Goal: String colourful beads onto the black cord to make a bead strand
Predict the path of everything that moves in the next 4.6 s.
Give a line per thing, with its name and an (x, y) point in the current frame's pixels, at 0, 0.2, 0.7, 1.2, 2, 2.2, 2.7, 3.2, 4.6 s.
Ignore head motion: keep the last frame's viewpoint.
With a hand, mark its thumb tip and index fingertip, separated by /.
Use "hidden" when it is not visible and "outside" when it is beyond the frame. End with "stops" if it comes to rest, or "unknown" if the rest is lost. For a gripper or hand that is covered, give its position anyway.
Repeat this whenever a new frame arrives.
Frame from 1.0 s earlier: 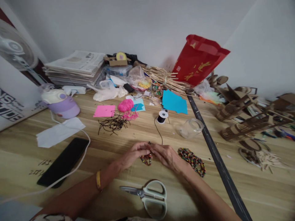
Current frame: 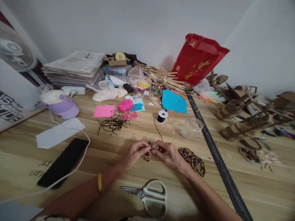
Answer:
left hand: (151, 148)/(150, 150) (149, 147)/(149, 150) (150, 148)/(149, 151) (150, 149)/(147, 154) (150, 149)/(149, 152) (152, 150)/(150, 153) (150, 149)/(148, 153) (150, 149)/(149, 152) (153, 155)/(151, 155)
right hand: (152, 151)/(152, 152) (153, 152)/(153, 155) (154, 154)/(153, 157) (153, 156)/(153, 162) (153, 153)/(153, 156) (153, 153)/(153, 157) (151, 154)/(152, 159) (151, 153)/(152, 157) (154, 152)/(153, 155)

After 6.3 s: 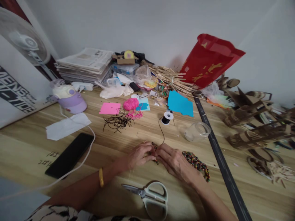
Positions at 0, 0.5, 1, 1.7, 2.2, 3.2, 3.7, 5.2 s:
colourful bead strand on black cord: (155, 153) (153, 148) (154, 154) stops

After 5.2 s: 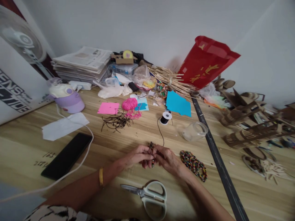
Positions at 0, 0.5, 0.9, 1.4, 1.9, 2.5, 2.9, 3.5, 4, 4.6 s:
left hand: (157, 158)/(155, 161) (157, 157)/(154, 160) (156, 155)/(154, 158) (154, 153)/(153, 157) (152, 149)/(150, 152) (154, 152)/(152, 155) (154, 153)/(152, 156) (155, 161)/(152, 160) (155, 159)/(152, 161) (154, 158)/(152, 161)

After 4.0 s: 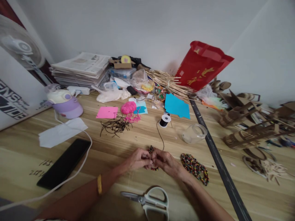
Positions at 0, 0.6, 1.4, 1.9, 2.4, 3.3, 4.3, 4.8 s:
left hand: (155, 163)/(153, 165) (154, 163)/(152, 166) (154, 165)/(151, 166) (154, 160)/(151, 164) (153, 154)/(152, 159) (154, 154)/(152, 156) (150, 154)/(152, 155) (151, 154)/(153, 155)
right hand: (152, 160)/(153, 163) (152, 161)/(152, 164) (155, 161)/(155, 164) (153, 159)/(152, 162) (156, 161)/(151, 164) (155, 155)/(153, 155) stops

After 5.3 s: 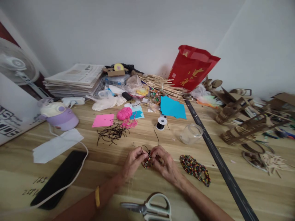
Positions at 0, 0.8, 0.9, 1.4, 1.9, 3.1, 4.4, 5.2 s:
colourful bead strand on black cord: (148, 160) (147, 160) (147, 160) (149, 156) (149, 156) (150, 155) (152, 166) (148, 160)
left hand: (148, 154)/(147, 157) (149, 155)/(147, 159) (149, 155)/(147, 160) (150, 159)/(146, 165) (149, 157)/(145, 163) (150, 161)/(150, 163) unknown
right hand: (153, 159)/(153, 162) (151, 162)/(151, 166) (152, 161)/(151, 165) (152, 164)/(150, 167) (151, 165)/(149, 168) (152, 164)/(151, 168) (152, 165)/(141, 158) (155, 156)/(153, 158)

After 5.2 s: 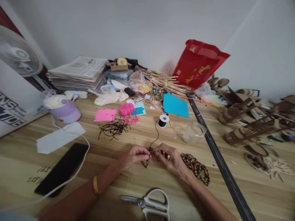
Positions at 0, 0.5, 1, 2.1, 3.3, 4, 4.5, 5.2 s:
right hand: (156, 153)/(154, 154) (149, 164)/(147, 154) (153, 159)/(152, 162) (155, 154)/(154, 151) (152, 164)/(152, 168) (155, 150)/(155, 158) (155, 151)/(155, 140) (152, 159)/(152, 165)

